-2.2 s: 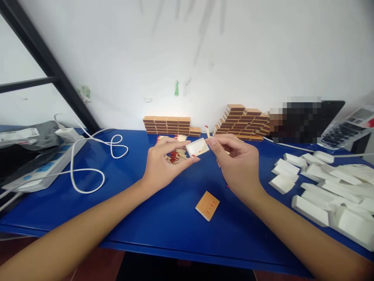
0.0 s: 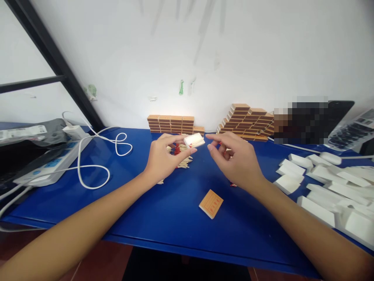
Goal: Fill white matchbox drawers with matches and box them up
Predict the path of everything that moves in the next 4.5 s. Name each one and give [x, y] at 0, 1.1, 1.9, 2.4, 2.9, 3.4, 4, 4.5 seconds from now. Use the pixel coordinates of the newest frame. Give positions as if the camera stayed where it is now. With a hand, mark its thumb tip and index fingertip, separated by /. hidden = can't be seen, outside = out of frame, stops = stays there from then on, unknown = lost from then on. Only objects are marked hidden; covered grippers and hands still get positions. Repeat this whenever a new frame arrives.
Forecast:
white matchbox drawer: [194, 140] [182, 135] [184, 138] [184, 138] [192, 149] [194, 151] [190, 144] [189, 142]
red-tipped match: hidden hidden [183, 169] [182, 171] [196, 151] [195, 153] hidden hidden
red-tipped match: hidden hidden [182, 173] [180, 177] [189, 188] [189, 188] [181, 184] [177, 174]
left hand: [195, 151]/[190, 138] [182, 142]/[181, 133] [183, 144]/[182, 135] [184, 145]/[182, 135] [190, 158]/[190, 144] [192, 160]/[192, 145] [189, 151]/[188, 142] [188, 149]/[187, 140]
right hand: [211, 146]/[203, 140] [188, 167]/[188, 170] [192, 170]/[192, 173] [190, 171]/[190, 174] [205, 150]/[205, 154] [203, 155]/[200, 157] [190, 179]/[192, 183] [188, 171]/[189, 175]

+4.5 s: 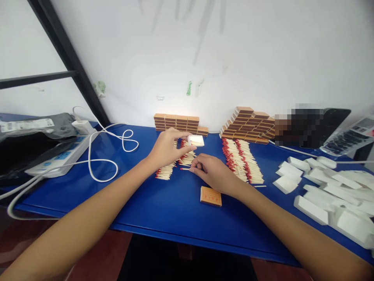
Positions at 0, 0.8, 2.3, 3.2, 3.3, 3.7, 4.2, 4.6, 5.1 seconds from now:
white matchbox drawer: [196, 140] [203, 152] [193, 140] [203, 153] [203, 153] [194, 139] [193, 138] [193, 138] [193, 145]
red-tipped match: [186, 169] [208, 151] hidden hidden hidden hidden hidden hidden hidden
red-tipped match: hidden hidden [185, 169] [203, 152] [203, 153] hidden hidden hidden hidden
red-tipped match: hidden hidden hidden hidden hidden hidden [186, 165] [186, 167] [197, 157]
left hand: [195, 147]/[195, 138] [201, 160]/[201, 145] [192, 147]/[192, 135] [203, 160]/[203, 147] [203, 161]/[204, 148] [195, 145]/[192, 135] [193, 144]/[191, 133] [192, 144]/[191, 133] [193, 151]/[193, 140]
right hand: [193, 168]/[194, 172] [210, 150]/[209, 151] [192, 168]/[193, 171] [210, 151]/[209, 153] [209, 152]/[208, 155] [199, 160]/[196, 162] [194, 166]/[192, 169] [193, 167]/[193, 169] [203, 156]/[204, 159]

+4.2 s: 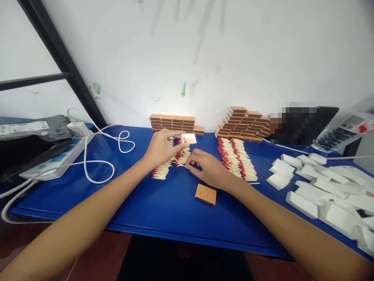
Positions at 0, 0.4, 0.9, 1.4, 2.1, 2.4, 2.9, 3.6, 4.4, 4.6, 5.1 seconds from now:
white matchbox drawer: [188, 138] [188, 138] [188, 144] [192, 145] [188, 142] [188, 143] [188, 142] [194, 149] [192, 142] [189, 139] [189, 140]
red-tipped match: [182, 165] [182, 166] [192, 157] [194, 146] hidden hidden hidden hidden hidden hidden hidden
red-tipped match: hidden hidden hidden hidden hidden hidden [184, 165] [196, 150] hidden hidden hidden
left hand: [188, 144]/[187, 133] [188, 143]/[187, 133] [188, 151]/[188, 140] [191, 152]/[191, 142] [186, 148]/[188, 138] [187, 149]/[189, 138] [187, 148]/[188, 138] [194, 156]/[193, 144] [192, 148]/[189, 137] [189, 146]/[187, 135] [189, 145]/[188, 135]
right hand: [190, 165]/[188, 168] [189, 166]/[189, 168] [199, 155]/[200, 158] [201, 150]/[200, 152] [189, 164]/[190, 166] [192, 164]/[193, 168] [191, 165]/[191, 167] [204, 150]/[204, 152] [198, 154]/[199, 156] [188, 168]/[188, 166] [188, 168]/[188, 169]

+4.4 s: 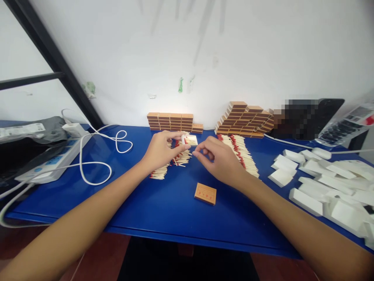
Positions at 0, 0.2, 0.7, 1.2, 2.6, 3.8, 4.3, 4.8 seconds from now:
white matchbox drawer: [189, 140] [186, 138] [186, 138] [187, 138] [196, 148] [186, 137] [193, 146] [193, 142]
red-tipped match: hidden hidden [180, 166] [181, 165] [196, 147] hidden hidden hidden
red-tipped match: hidden hidden hidden hidden hidden [182, 165] [196, 146] [194, 144]
left hand: [189, 146]/[187, 135] [187, 144]/[184, 134] [187, 144]/[185, 133] [186, 144]/[185, 133] [195, 156]/[194, 143] [186, 143]/[184, 132] [192, 153]/[191, 140] [193, 149]/[191, 136]
right hand: [196, 153]/[197, 155] [186, 167]/[186, 165] [186, 167]/[187, 168] [190, 164]/[190, 167] [200, 149]/[201, 151] [191, 163]/[191, 166] [204, 147]/[205, 148] [202, 147]/[205, 150]

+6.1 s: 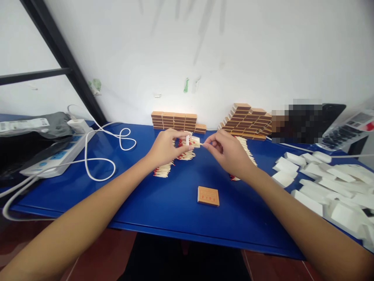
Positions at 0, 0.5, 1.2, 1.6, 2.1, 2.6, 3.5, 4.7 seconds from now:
red-tipped match: hidden hidden [191, 161] [199, 148] [198, 146] hidden hidden hidden
red-tipped match: hidden hidden hidden [203, 162] [203, 162] [201, 166] [182, 170] [196, 176]
left hand: [193, 148]/[192, 136] [193, 143]/[189, 132] [188, 142]/[188, 131] [194, 154]/[195, 144] [195, 152]/[195, 139] [191, 145]/[190, 135] stops
right hand: [205, 145]/[206, 147] [200, 149]/[200, 151] [198, 161]/[197, 163] [206, 149]/[207, 151] [208, 146]/[209, 149] [204, 162]/[202, 164] [190, 169]/[190, 169] [197, 177]/[199, 172]

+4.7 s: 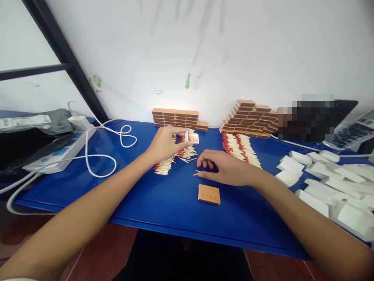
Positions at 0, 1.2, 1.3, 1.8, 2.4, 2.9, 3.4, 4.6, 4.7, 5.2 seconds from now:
white matchbox drawer: [192, 137] [192, 139] [192, 139] [197, 143] [199, 140] [192, 133] [192, 132] [202, 147] [203, 148] [193, 132]
red-tipped match: [197, 173] [204, 172] [203, 170] [204, 145] [201, 141] hidden hidden hidden hidden hidden
red-tipped match: hidden hidden hidden hidden hidden [183, 160] [181, 161] [204, 144] [204, 145] hidden
left hand: [193, 143]/[192, 132] [193, 144]/[192, 133] [193, 144]/[192, 132] [197, 151]/[196, 138] [199, 146]/[198, 136] [193, 139]/[189, 127] [193, 138]/[190, 127] [202, 155]/[201, 139] [203, 156]/[203, 140] [194, 140]/[190, 127]
right hand: [198, 174]/[200, 170] [205, 170]/[206, 170] [205, 169]/[209, 170] [208, 146]/[210, 149] [209, 143]/[209, 145] [195, 159]/[196, 163] [189, 161]/[189, 165] [209, 144]/[213, 148] [208, 145]/[211, 148] [193, 158]/[194, 160]

